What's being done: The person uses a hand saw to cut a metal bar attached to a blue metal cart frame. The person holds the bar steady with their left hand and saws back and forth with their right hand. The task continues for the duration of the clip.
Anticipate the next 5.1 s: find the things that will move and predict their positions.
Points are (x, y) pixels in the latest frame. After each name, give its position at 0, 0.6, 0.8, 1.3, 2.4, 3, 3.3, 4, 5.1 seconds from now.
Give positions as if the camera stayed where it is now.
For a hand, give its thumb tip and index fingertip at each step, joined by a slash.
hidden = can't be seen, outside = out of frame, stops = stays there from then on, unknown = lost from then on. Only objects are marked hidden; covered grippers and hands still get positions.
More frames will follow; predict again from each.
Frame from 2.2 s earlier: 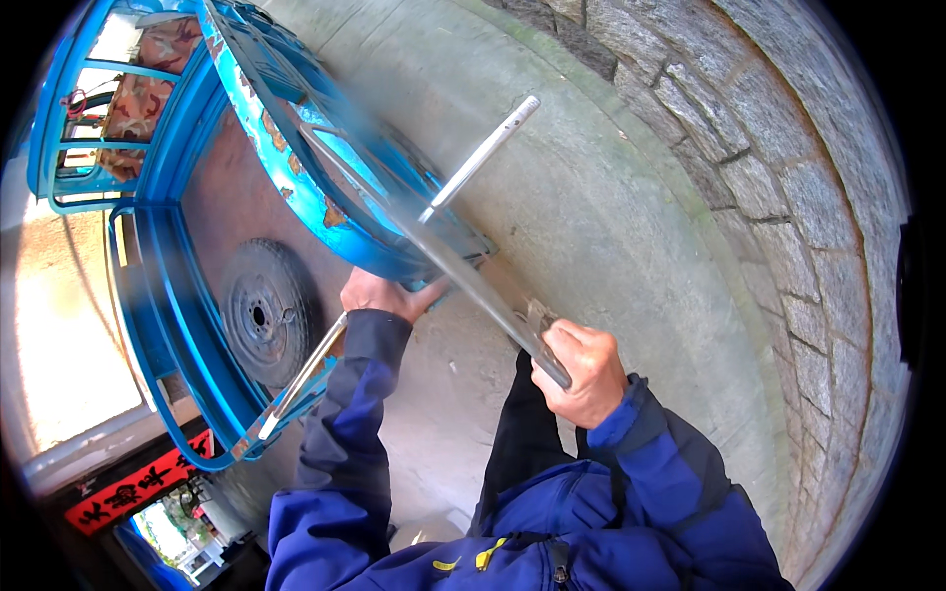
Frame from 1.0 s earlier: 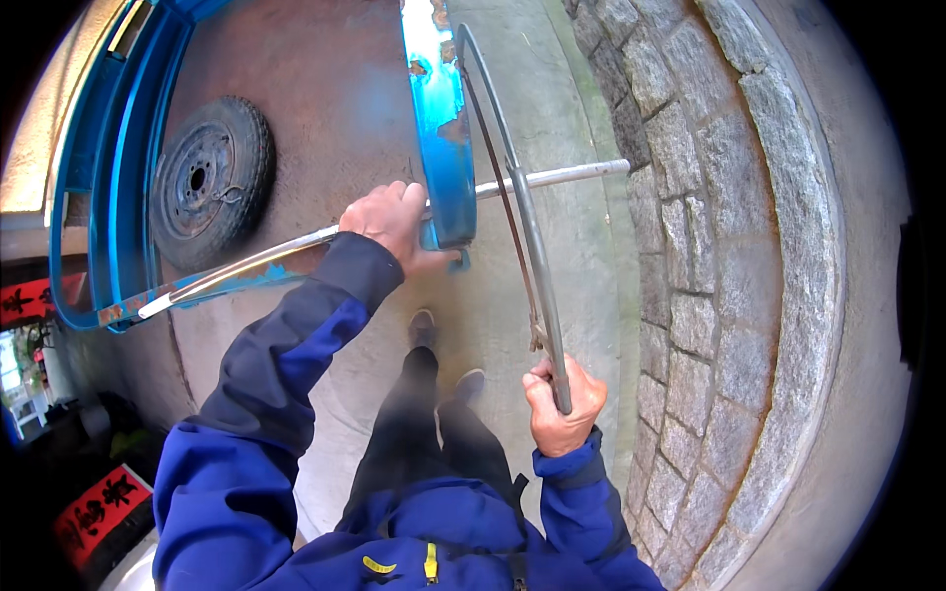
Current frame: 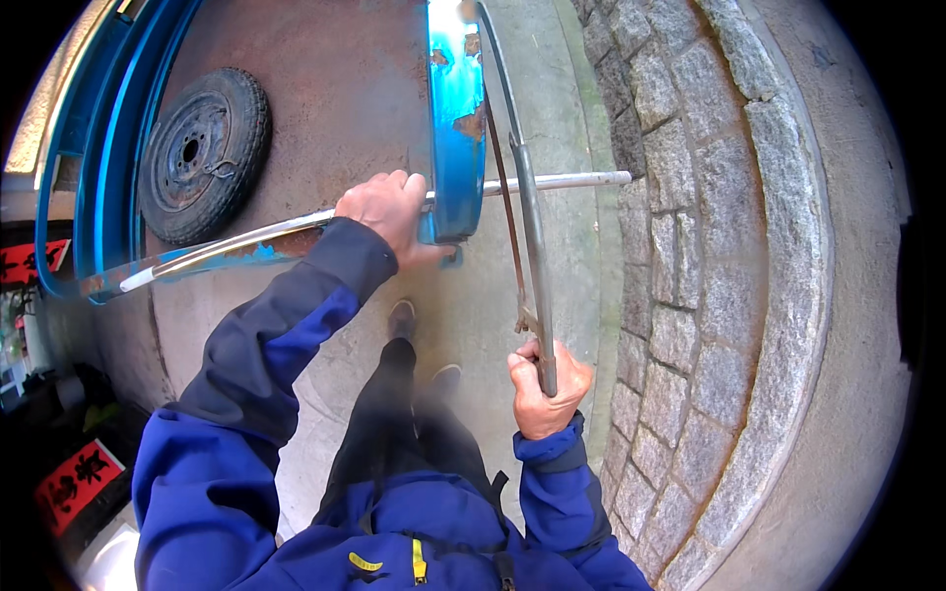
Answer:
gray metal hacksaw: (526, 180) (531, 186) (536, 220) (536, 220) (537, 193) (529, 166) (536, 188) (532, 162) (542, 180)
right hand: (517, 360)/(526, 356) (516, 365)/(525, 360) (517, 395)/(527, 393) (516, 393)/(524, 392) (516, 368)/(524, 367) (513, 347)/(519, 350) (516, 361)/(525, 360) (522, 344)/(531, 341) (531, 361)/(535, 362)

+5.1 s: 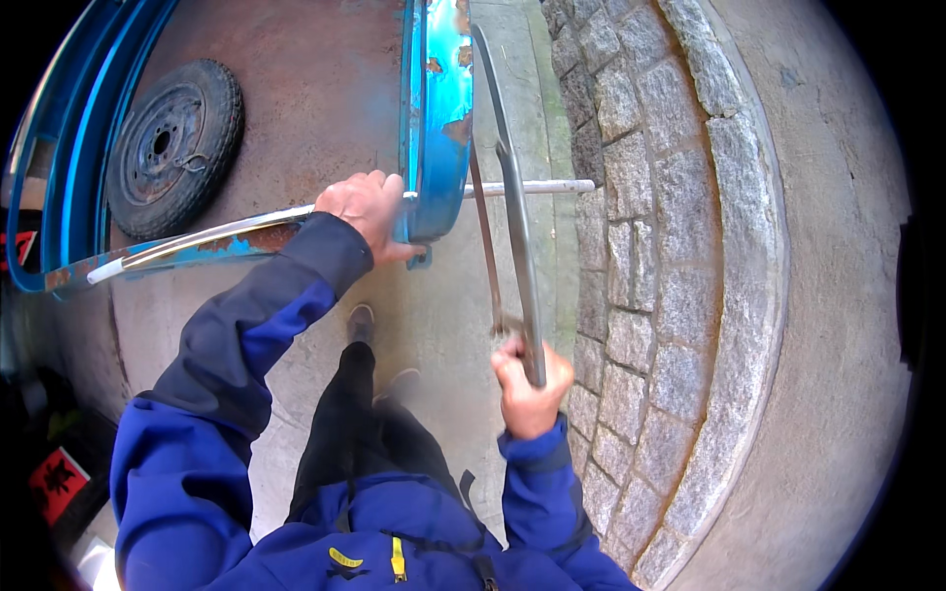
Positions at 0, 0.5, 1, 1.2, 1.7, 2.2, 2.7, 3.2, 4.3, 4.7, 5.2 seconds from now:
gray metal hacksaw: (513, 185) (529, 235) (527, 243) (520, 173) (513, 191) (513, 215) (514, 234) (516, 230) (516, 215) (510, 168) (504, 149)
right hand: (501, 356)/(505, 356) (506, 399)/(513, 397) (501, 406)/(507, 401) (500, 340)/(504, 340) (494, 356)/(501, 356) (496, 375)/(500, 376) (497, 397)/(501, 395) (491, 389)/(494, 384) (492, 375)/(496, 374) (489, 334)/(491, 334) (486, 308)/(487, 312)

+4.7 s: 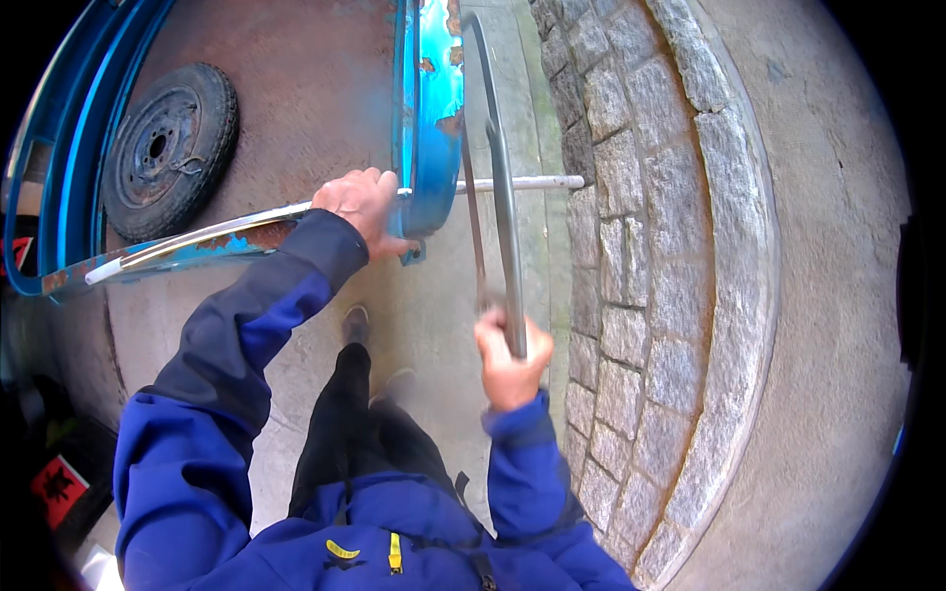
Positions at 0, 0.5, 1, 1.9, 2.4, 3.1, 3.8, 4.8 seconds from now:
gray metal hacksaw: (501, 165) (495, 147) (496, 129) (499, 163) (499, 187) (495, 116) (495, 150) (498, 133)
right hand: (484, 327)/(486, 327) (480, 302)/(482, 305) (480, 282)/(484, 284) (483, 323)/(485, 324) (481, 341)/(483, 342) (482, 270)/(483, 274) (478, 308)/(480, 309) (478, 280)/(479, 282)

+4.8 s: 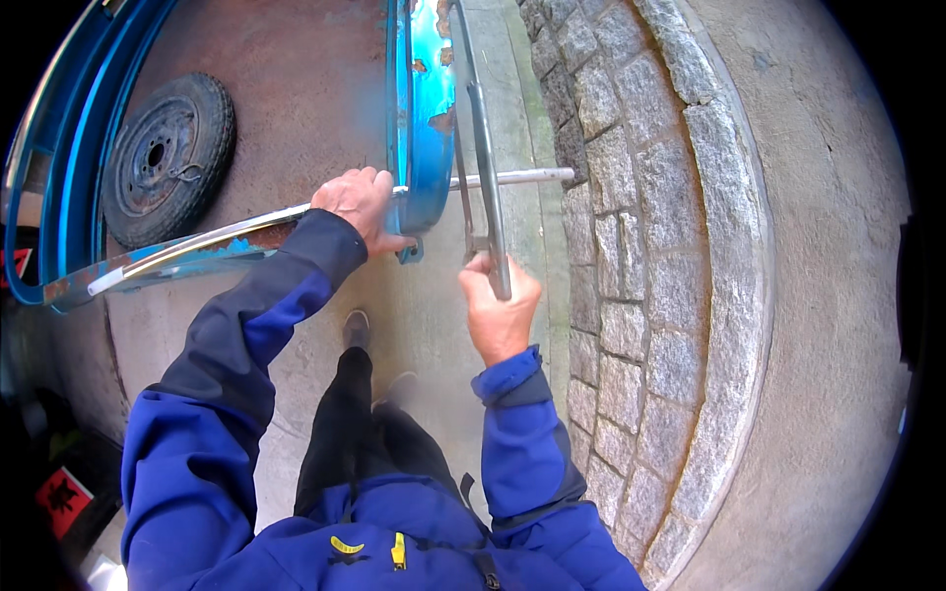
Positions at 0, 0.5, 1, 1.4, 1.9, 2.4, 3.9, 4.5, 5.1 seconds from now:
gray metal hacksaw: (483, 130) (479, 123) (486, 180) (474, 164) (481, 157) (481, 133) (483, 109) (472, 142) (476, 136)
right hand: (471, 273)/(472, 274) (473, 271)/(475, 274) (479, 335)/(484, 334) (469, 319)/(473, 319) (471, 312)/(477, 311) (468, 283)/(470, 284) (454, 251)/(459, 254) (456, 293)/(464, 292) (462, 289)/(467, 290)

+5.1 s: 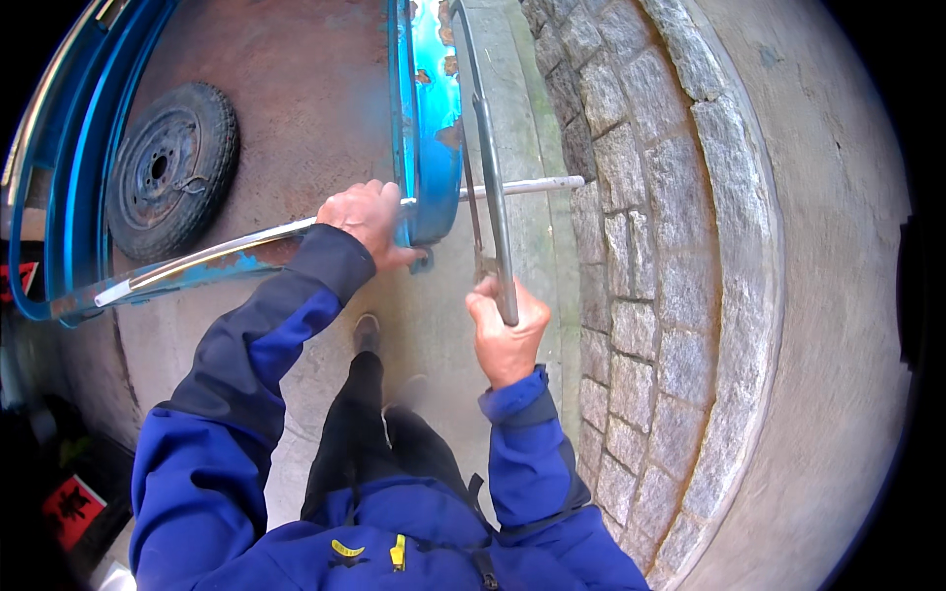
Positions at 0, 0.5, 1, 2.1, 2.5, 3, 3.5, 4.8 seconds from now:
gray metal hacksaw: (488, 143) (485, 181) (487, 169) (516, 189) (513, 191) (489, 185) (475, 180) (468, 209)
left hand: (414, 250)/(384, 207) (409, 250)/(383, 208) (408, 247)/(381, 206) (386, 228)/(386, 197) (383, 217)/(384, 198) (394, 214)/(388, 205) (401, 200)/(385, 203) (399, 196)/(382, 203)
right hand: (476, 301)/(481, 302) (481, 339)/(485, 339) (477, 323)/(482, 323) (502, 355)/(511, 351) (501, 356)/(511, 351) (490, 346)/(498, 341) (482, 340)/(489, 337) (478, 357)/(485, 354)

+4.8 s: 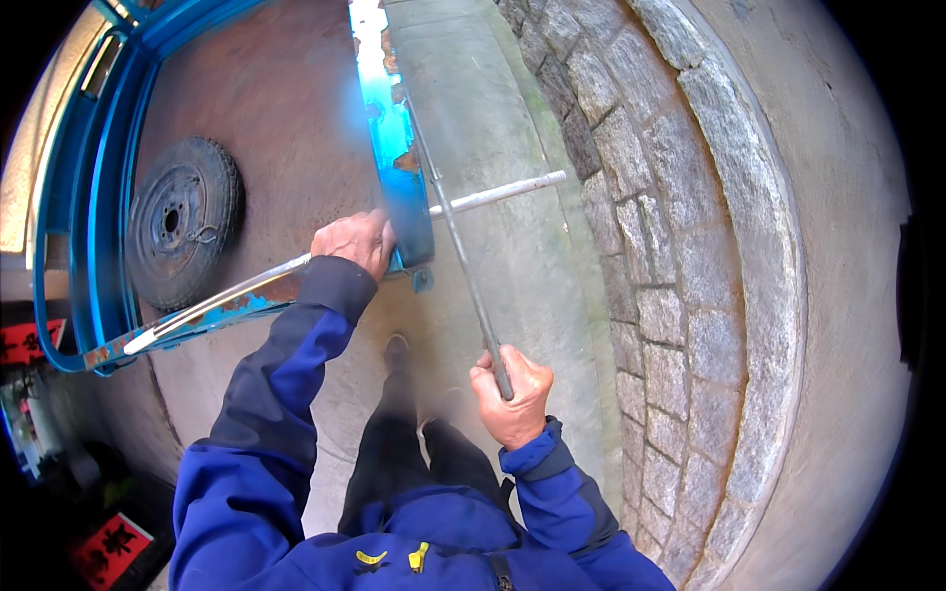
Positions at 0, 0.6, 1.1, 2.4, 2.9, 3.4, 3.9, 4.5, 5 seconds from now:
gray metal hacksaw: (451, 225) (433, 234) (425, 242) (432, 244) (430, 232) (423, 240) (433, 242) (428, 242) (424, 244)
long silver-white metal bar: (370, 233) (374, 233) (358, 234) (361, 232) (358, 232) (350, 233) (353, 234) (374, 229) (375, 225)
left hand: (388, 222)/(375, 230) (376, 226)/(370, 229) (366, 229)/(361, 229) (365, 228)/(372, 219) (365, 230)/(369, 222) (359, 230)/(364, 222) (360, 226)/(361, 218) (374, 235)/(373, 225) (399, 277)/(390, 234)
right hand: (480, 367)/(486, 364) (472, 374)/(485, 374) (468, 393)/(488, 384) (474, 381)/(494, 384) (465, 377)/(484, 360) (467, 389)/(487, 370) (476, 380)/(495, 377) (483, 387)/(498, 383) (473, 402)/(492, 380)

